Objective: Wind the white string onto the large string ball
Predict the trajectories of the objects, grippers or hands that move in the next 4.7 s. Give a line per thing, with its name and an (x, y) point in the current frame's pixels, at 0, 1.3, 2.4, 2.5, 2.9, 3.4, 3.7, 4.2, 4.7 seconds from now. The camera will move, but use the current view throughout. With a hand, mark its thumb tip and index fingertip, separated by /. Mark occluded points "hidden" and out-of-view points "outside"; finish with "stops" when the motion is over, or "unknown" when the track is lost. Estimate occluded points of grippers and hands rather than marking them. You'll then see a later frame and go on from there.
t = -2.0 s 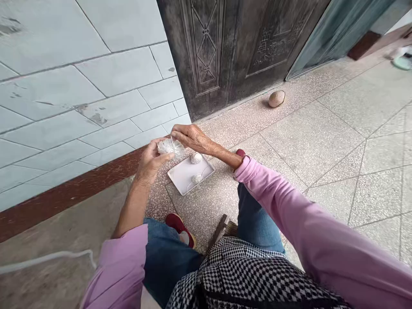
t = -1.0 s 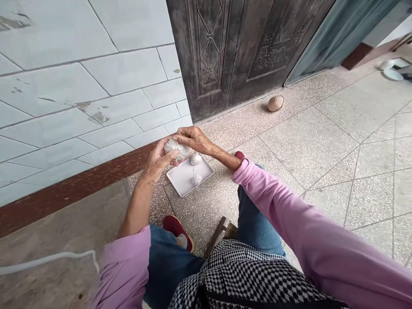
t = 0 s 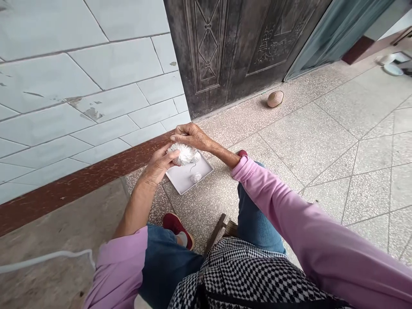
large white string ball: (182, 154) (167, 145) (160, 144) (167, 146) (180, 154) (155, 141) (156, 144) (184, 156) (155, 141)
left hand: (181, 148)/(181, 145) (164, 140)/(166, 142) (166, 140)/(156, 138) (175, 143)/(167, 140) (181, 148)/(179, 144) (149, 137)/(148, 142) (165, 141)/(151, 138) (183, 151)/(183, 149) (153, 139)/(152, 136)

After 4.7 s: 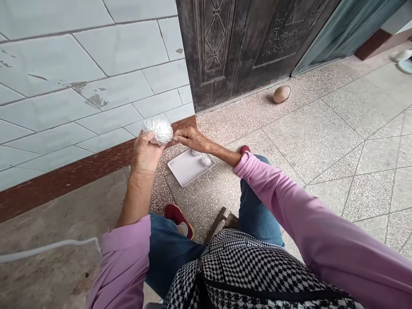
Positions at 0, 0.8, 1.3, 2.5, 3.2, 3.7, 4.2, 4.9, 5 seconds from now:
large white string ball: (158, 131) (181, 139) (173, 135) (179, 144) (161, 134) (176, 141) (183, 144) (158, 134) (161, 136)
left hand: (157, 129)/(155, 126) (180, 136)/(178, 131) (172, 134)/(171, 130) (185, 141)/(178, 137) (160, 128)/(155, 130) (182, 140)/(174, 133) (185, 144)/(181, 135) (161, 131)/(153, 130) (166, 131)/(156, 131)
right hand: (172, 138)/(176, 145) (170, 115)/(184, 128) (174, 126)/(181, 133) (172, 128)/(183, 133) (168, 147)/(177, 152) (171, 128)/(182, 134) (173, 128)/(183, 131) (169, 149)/(173, 155) (167, 149)/(172, 155)

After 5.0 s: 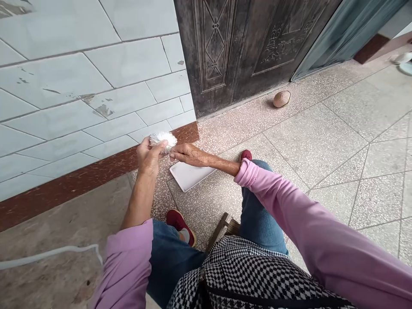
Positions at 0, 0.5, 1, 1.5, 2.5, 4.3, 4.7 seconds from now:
large white string ball: (164, 142) (184, 151) (165, 140) (164, 141) (173, 144) (162, 139) (166, 141)
left hand: (168, 137)/(159, 137) (182, 143)/(186, 144) (161, 138)/(160, 134) (173, 142)/(161, 136) (169, 141)/(172, 137) (156, 135)/(155, 138) (176, 141)/(161, 137)
right hand: (169, 154)/(174, 160) (175, 128)/(184, 136) (174, 139)/(179, 145) (166, 142)/(176, 150) (174, 135)/(183, 140) unknown

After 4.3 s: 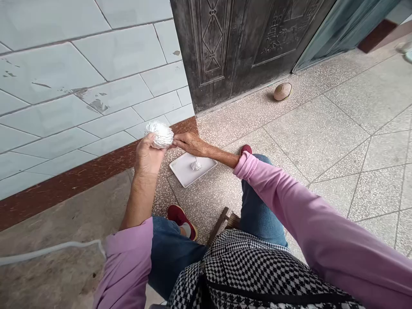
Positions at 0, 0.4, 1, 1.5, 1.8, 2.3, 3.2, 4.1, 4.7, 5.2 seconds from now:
large white string ball: (160, 135) (164, 137) (173, 141) (152, 135) (163, 137) (179, 146) (172, 151) (177, 152) (180, 152) (177, 147)
white string strand: hidden hidden hidden (167, 146) hidden hidden (187, 132) (185, 136) (180, 139) hidden
left hand: (153, 131)/(153, 134) (174, 137)/(158, 133) (169, 140)/(169, 133) (153, 132)/(145, 133) (173, 135)/(157, 132) (176, 139)/(178, 139) (175, 148)/(175, 141) unknown

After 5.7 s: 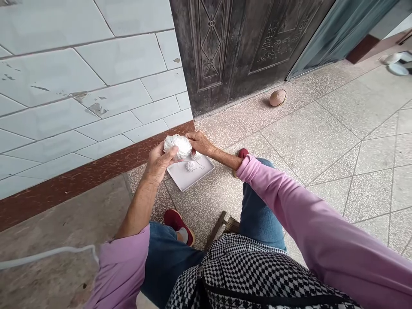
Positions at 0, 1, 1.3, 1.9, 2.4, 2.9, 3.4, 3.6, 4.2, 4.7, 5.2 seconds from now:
large white string ball: (178, 148) (163, 142) (179, 151) (182, 154) (153, 141) (171, 149) (181, 153) (182, 154) (151, 140) (177, 149) (176, 150)
white string strand: hidden hidden (181, 141) (175, 145) (170, 147) (173, 144) (177, 139) (175, 142) (167, 151) (178, 138) (176, 135)
left hand: (182, 147)/(177, 141) (172, 144)/(159, 138) (186, 150)/(181, 147) (189, 153)/(185, 149) (146, 135)/(149, 139) (176, 145)/(169, 142) (181, 146)/(183, 149) (186, 153)/(182, 148) (148, 137)/(145, 139) (179, 148)/(176, 143) (179, 148)/(175, 142)
right hand: (183, 140)/(184, 145) (171, 153)/(176, 158) (167, 131)/(187, 137) (164, 135)/(188, 137) (170, 151)/(178, 155) (170, 141)/(180, 146) (174, 135)/(182, 140) (172, 138)/(185, 139) (169, 159)/(179, 163) (174, 130)/(179, 137) (175, 133)/(178, 138)

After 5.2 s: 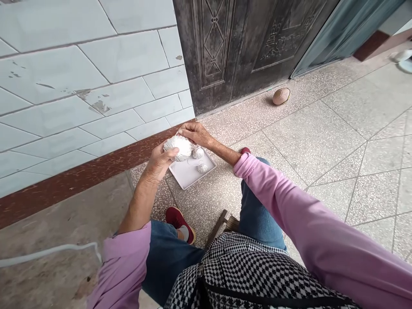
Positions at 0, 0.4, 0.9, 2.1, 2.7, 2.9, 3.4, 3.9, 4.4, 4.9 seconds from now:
large white string ball: (178, 149) (159, 140) (166, 143) (177, 153) (164, 141) (157, 139) (180, 153) (181, 156) (157, 141) (170, 151)
white string strand: (178, 133) (172, 149) hidden hidden hidden (171, 151) (171, 150) (171, 150) (170, 149) hidden
left hand: (181, 146)/(177, 140) (158, 133)/(154, 135) (174, 141)/(164, 139) (183, 150)/(178, 145) (165, 140)/(161, 134) (162, 138)/(151, 133) (184, 153)/(181, 143) (184, 153)/(182, 152) (152, 136)/(153, 139) (176, 149)/(173, 146)
right hand: (177, 132)/(179, 137) (172, 151)/(179, 155) (174, 144)/(181, 148) (171, 139)/(182, 142) (178, 144)/(183, 148) (171, 155)/(181, 159) (167, 138)/(183, 139) (166, 139)/(182, 139) (171, 150)/(178, 153) (170, 142)/(180, 144)

